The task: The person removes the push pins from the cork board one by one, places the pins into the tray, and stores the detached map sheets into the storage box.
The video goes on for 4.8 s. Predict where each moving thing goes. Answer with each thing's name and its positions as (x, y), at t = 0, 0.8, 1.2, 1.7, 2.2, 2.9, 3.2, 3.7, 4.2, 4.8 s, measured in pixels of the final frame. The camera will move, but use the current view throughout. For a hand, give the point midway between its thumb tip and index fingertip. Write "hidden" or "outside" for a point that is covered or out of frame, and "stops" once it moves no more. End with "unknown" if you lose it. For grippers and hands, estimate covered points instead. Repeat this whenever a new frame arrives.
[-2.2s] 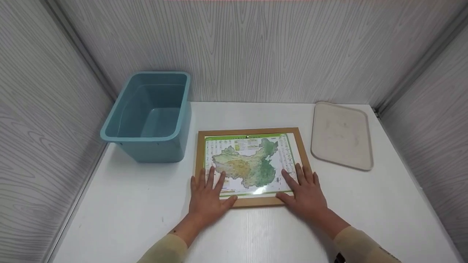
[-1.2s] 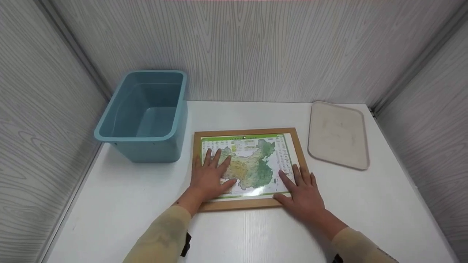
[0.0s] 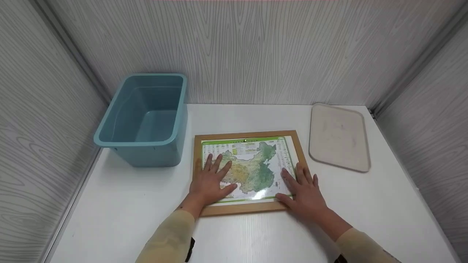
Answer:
right hand: (277, 178) (263, 152) (256, 146) (250, 141) (245, 136) (242, 134) stops

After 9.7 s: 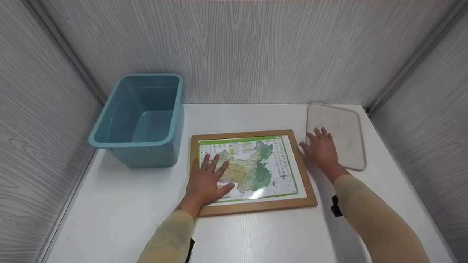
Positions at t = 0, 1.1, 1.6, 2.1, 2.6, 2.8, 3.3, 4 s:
right hand: (301, 135) (270, 148) (269, 150) unknown

